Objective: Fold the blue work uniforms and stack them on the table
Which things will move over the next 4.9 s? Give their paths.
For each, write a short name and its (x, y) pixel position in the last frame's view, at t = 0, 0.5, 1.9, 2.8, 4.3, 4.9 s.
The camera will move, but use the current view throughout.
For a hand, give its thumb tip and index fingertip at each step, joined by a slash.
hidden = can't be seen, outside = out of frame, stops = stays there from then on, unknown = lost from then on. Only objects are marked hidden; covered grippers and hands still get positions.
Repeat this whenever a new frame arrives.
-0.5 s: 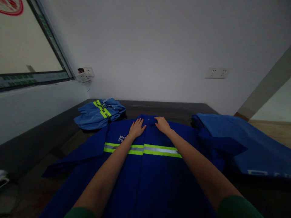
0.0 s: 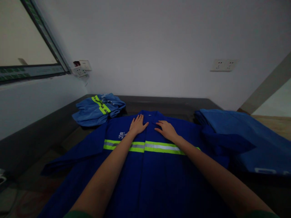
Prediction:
dark blue work shirt with reflective stripe: (144, 167) (144, 166) (144, 165) (145, 166) (141, 176) (141, 179)
left hand: (148, 122)/(143, 116) (144, 118)/(143, 113) (141, 115)/(141, 111) (144, 117)/(142, 112) (68, 134)/(72, 136) (89, 140)/(92, 133)
right hand: (155, 128)/(156, 123) (158, 117)/(158, 113) (146, 114)/(142, 112) (154, 117)/(157, 113) (154, 157)/(150, 147) (216, 153)/(208, 143)

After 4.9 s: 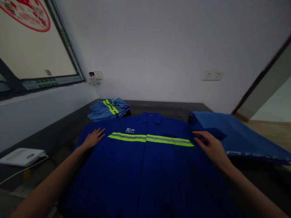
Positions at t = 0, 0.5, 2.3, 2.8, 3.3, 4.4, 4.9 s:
dark blue work shirt with reflective stripe: (145, 159) (143, 158) (148, 159) (151, 158) (151, 158) (150, 160) (146, 163)
right hand: (197, 138)/(193, 133) (202, 130)/(208, 131) (230, 133)/(220, 129) (176, 140)/(178, 133) (176, 133)/(177, 128) (98, 145)/(95, 137) (108, 131)/(109, 130)

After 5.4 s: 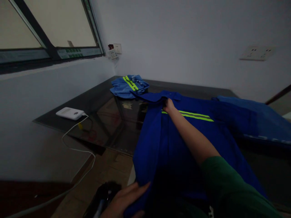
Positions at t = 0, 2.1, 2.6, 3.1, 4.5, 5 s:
dark blue work shirt with reflective stripe: (182, 136) (179, 126) (178, 123) (179, 123) (183, 115) (182, 117)
right hand: (162, 95)/(158, 95) (161, 91)/(162, 91) (157, 89)/(159, 88) (153, 94)/(153, 91) (150, 121)/(149, 115) (150, 121)/(149, 115)

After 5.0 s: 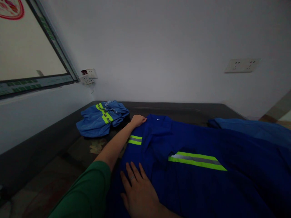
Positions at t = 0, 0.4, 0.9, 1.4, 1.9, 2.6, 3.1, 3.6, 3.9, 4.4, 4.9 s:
dark blue work shirt with reflective stripe: (175, 171) (175, 177) (176, 194) (171, 183) (173, 188) (175, 185) (175, 185) (175, 185) (174, 190) (173, 194) (171, 195)
left hand: (147, 119)/(144, 122) (143, 121)/(145, 120) (148, 134)/(146, 126) (149, 133)/(148, 127) (147, 131)/(147, 126) (144, 127)/(141, 121) (144, 126)/(141, 121) (146, 140)/(147, 134) (146, 141)/(148, 135) (137, 159)/(149, 157) (139, 165)/(149, 162)
right hand: (119, 194)/(121, 173) (119, 194)/(121, 173) (137, 192)/(129, 185) (175, 153)/(167, 142) (190, 139)/(177, 136) (190, 149)/(180, 143) (190, 152)/(180, 145) (182, 167)/(167, 165) (181, 176)/(169, 168) (182, 183)/(166, 176) (168, 187)/(165, 179)

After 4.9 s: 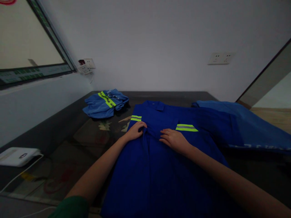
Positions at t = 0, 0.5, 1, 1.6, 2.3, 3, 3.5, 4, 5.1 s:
left hand: (140, 132)/(147, 129) (139, 130)/(146, 125) (144, 130)/(147, 129) (148, 130)/(147, 130) (148, 130)/(144, 121) (136, 116)/(140, 116) (140, 119)/(142, 118) (143, 122)/(145, 118) (149, 110)/(143, 107)
right hand: (160, 140)/(158, 137) (148, 128)/(146, 127) (147, 131)/(146, 133) (150, 146)/(149, 137) (149, 148)/(147, 138) (141, 126)/(142, 126) (140, 125)/(143, 125) (145, 129)/(148, 127) (145, 149)/(145, 137)

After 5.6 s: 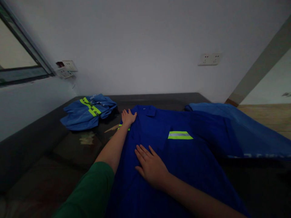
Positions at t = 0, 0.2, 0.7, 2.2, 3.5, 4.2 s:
left hand: (135, 112)/(128, 110) (136, 115)/(136, 111) (138, 147)/(141, 139) (134, 142)/(137, 141) stops
right hand: (134, 167)/(134, 151) (135, 167)/(134, 151) (153, 156)/(148, 147) (144, 156)/(143, 157) (141, 156)/(142, 156) (141, 160)/(141, 157)

